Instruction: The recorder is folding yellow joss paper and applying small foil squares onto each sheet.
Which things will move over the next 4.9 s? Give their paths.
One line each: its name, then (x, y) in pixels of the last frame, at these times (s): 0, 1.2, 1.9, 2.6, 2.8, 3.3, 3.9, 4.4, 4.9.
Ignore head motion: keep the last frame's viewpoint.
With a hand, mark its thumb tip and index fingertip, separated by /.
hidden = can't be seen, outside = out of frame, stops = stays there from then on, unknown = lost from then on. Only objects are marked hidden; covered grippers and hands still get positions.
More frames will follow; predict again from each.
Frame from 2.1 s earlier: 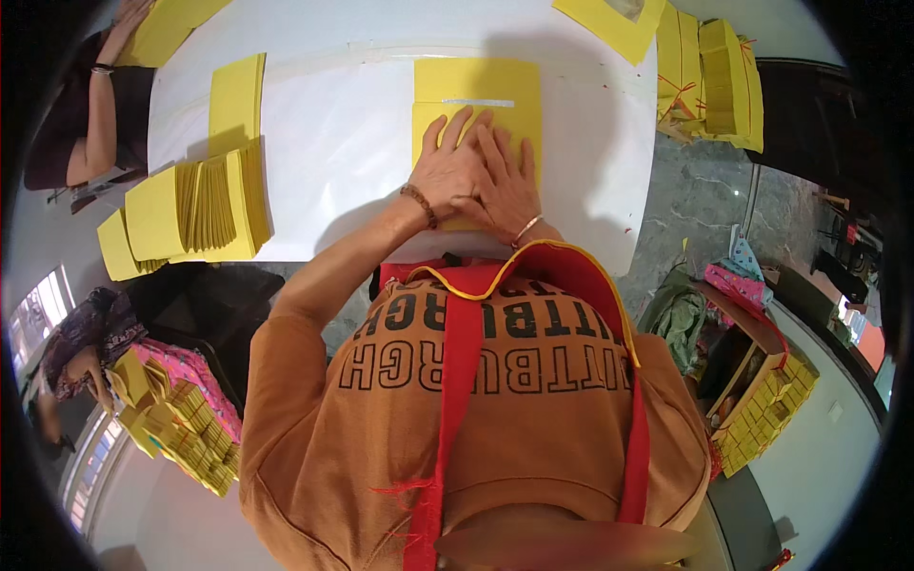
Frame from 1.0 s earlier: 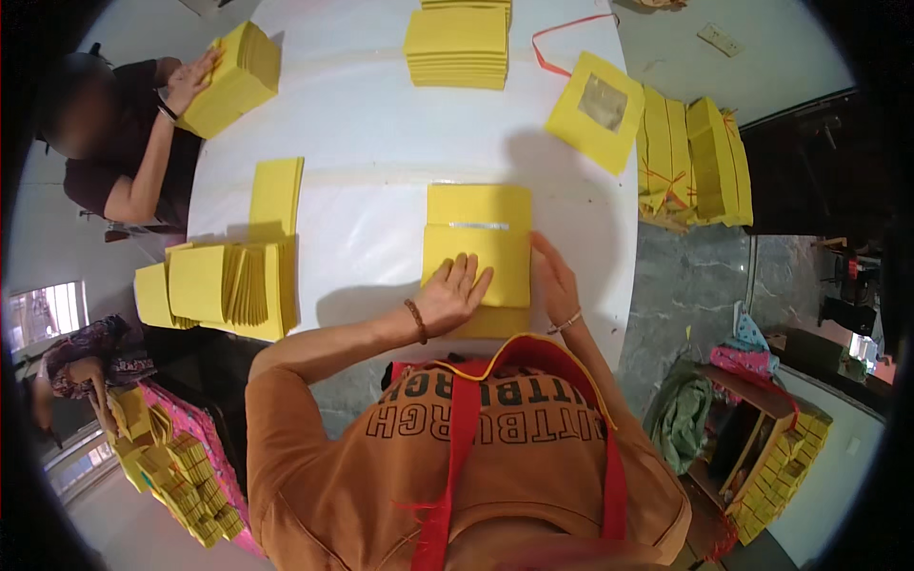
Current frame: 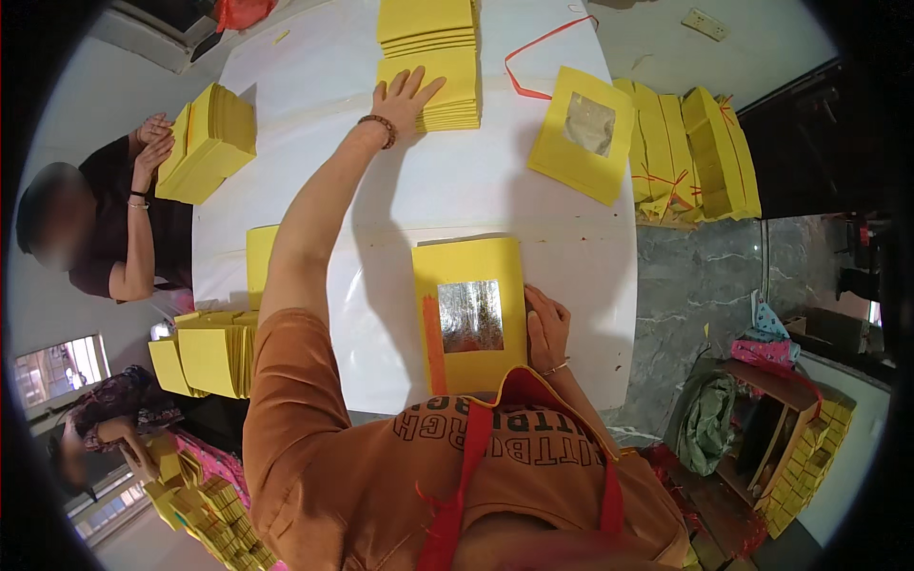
yellow joss paper with silver foil: (470, 314) (470, 314) (475, 327) (476, 327) (475, 325) (476, 305) (473, 339) (474, 307) (474, 307)
left hand: (407, 113)/(442, 82) (444, 381)/(448, 357) (434, 349)/(438, 348) (432, 343)/(438, 342) (431, 345)/(438, 345) (436, 335)/(446, 312) (436, 358)/(442, 347) (436, 315)/(438, 307) (437, 315)/(425, 311)
right hand: (533, 316)/(529, 289) (499, 342)/(496, 329) (530, 321)/(506, 328) (506, 341)/(502, 316) (507, 338)/(502, 316) (515, 322)/(508, 307) (514, 355)/(511, 343) (506, 323)/(516, 292) (506, 316)/(518, 286)

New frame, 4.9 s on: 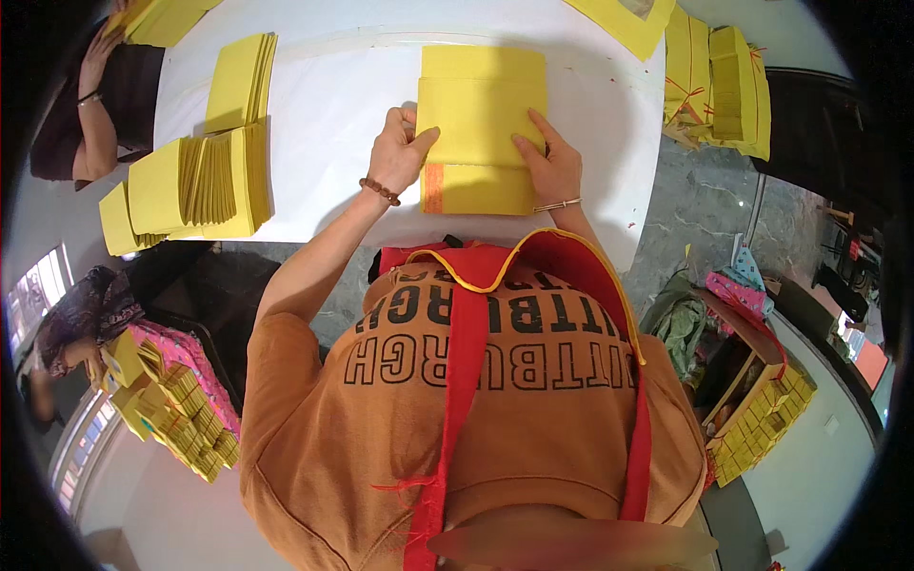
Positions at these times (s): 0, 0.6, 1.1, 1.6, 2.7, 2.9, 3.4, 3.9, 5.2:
yellow joss paper with silver foil: (481, 123) (481, 125) (481, 131) (476, 134) (481, 109) outside outside outside outside
left hand: (435, 131)/(420, 128) (503, 150)/(505, 109) (478, 142)/(485, 107) (481, 176)/(489, 112) (461, 140)/(488, 108) outside outside outside outside
right hand: (516, 139)/(533, 113) (515, 139)/(528, 115) (467, 161)/(480, 118) (471, 159)/(485, 118) (538, 129)/(528, 107) (555, 129)/(545, 114) (541, 138)/(536, 118) (537, 140)/(536, 119) unknown

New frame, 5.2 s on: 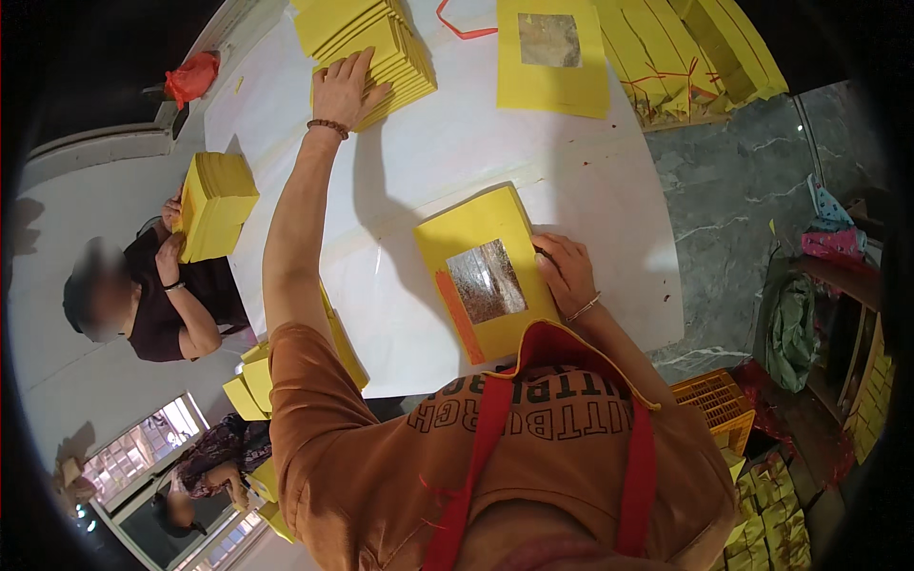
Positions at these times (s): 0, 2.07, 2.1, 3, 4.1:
left hand: (386, 87)/(371, 48) (399, 98)/(400, 68) stops

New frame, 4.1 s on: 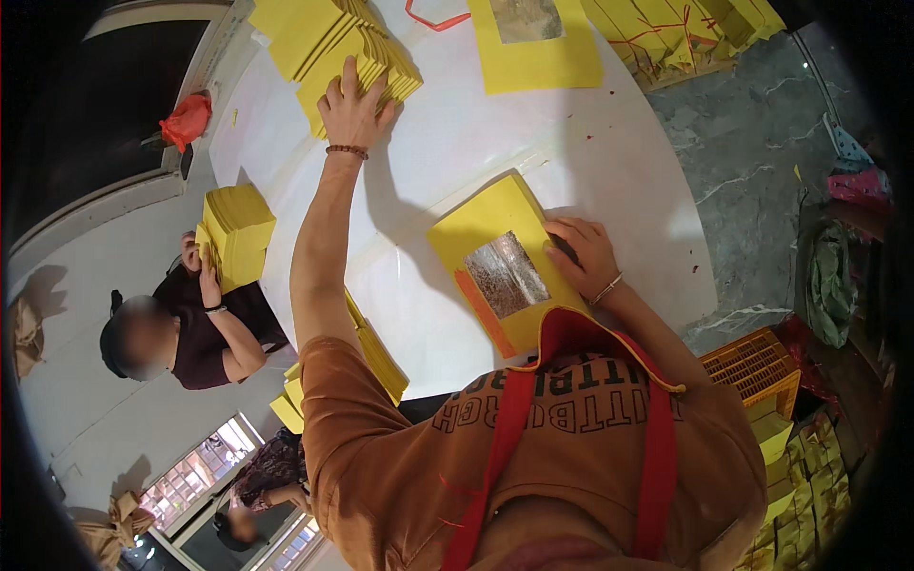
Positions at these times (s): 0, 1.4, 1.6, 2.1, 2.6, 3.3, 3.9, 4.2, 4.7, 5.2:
yellow joss paper with silver foil: (331, 71) (333, 70) (336, 69) (325, 75) (398, 150) (415, 134) (420, 128) (422, 122) stops
left hand: (387, 103)/(386, 77) (369, 81)/(357, 60) (362, 84)/(357, 55) (338, 78)/(334, 55) (421, 169)/(415, 139) (459, 150)/(438, 126) (374, 179)/(361, 168) (386, 177)/(381, 162) (411, 181)/(395, 163) (420, 180)/(407, 165)
right hand: (553, 252)/(549, 227) (555, 251)/(552, 226) (556, 249)/(553, 225) (555, 248)/(552, 223) (559, 245)/(556, 222) (566, 242)/(561, 219) (500, 156)/(492, 131) (471, 142)/(463, 113) (461, 144)/(447, 115) (445, 149)/(429, 123)

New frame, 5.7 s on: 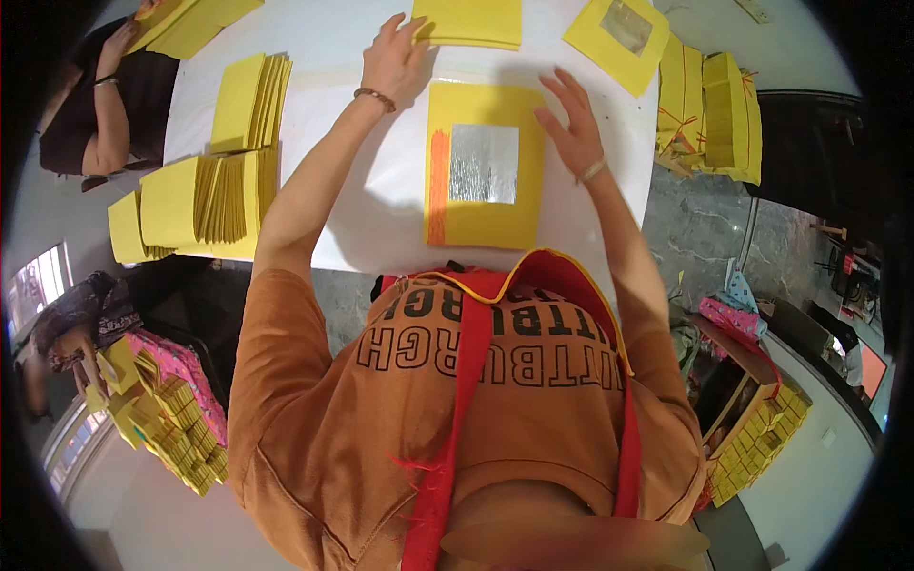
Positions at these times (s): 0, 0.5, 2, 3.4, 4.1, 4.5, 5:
yellow joss paper with silver foil: (484, 164) (490, 169) (485, 189) (487, 188) (484, 202) (483, 186) (484, 176)
left hand: (425, 46)/(425, 22) (440, 152)/(432, 130) (440, 249)/(443, 236) (422, 204)/(436, 198) (422, 221)/(456, 213) (438, 205)/(435, 204) (436, 175)/(437, 179)
right hand: (538, 112)/(544, 77) (528, 191)/(542, 161) (513, 206)/(505, 198) (516, 219)/(510, 205) (526, 238)/(514, 220) (519, 216)/(519, 206) (519, 189)/(533, 169)

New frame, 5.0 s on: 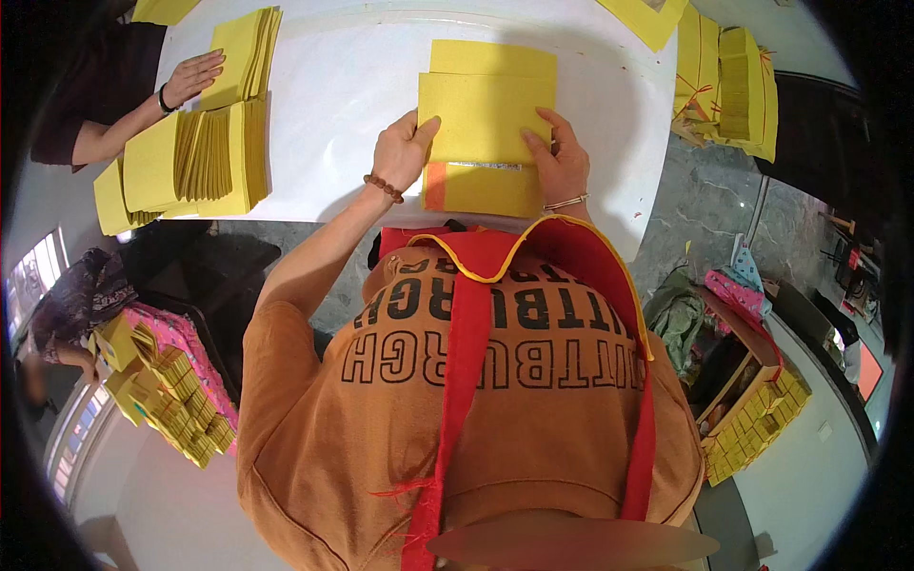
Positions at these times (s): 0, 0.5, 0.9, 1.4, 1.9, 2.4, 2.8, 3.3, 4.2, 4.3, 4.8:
yellow joss paper with silver foil: (487, 118) (489, 117) (484, 119) (484, 120) (486, 121) (484, 115) outside outside hidden hidden hidden
left hand: (435, 120)/(436, 125) (433, 114)/(423, 110) (508, 146)/(510, 103) (485, 131)/(488, 92) (480, 162)/(483, 97) (467, 147)/(493, 114) outside outside (448, 148)/(468, 114) (439, 193)/(460, 161) (442, 185)/(443, 176)
right hand: (525, 135)/(541, 114) (527, 131)/(540, 113) (525, 134)/(538, 115) (467, 152)/(475, 108) (490, 142)/(497, 100) (545, 126)/(552, 92) (554, 139)/(558, 108) (549, 142)/(551, 110) (509, 158)/(510, 137) stops

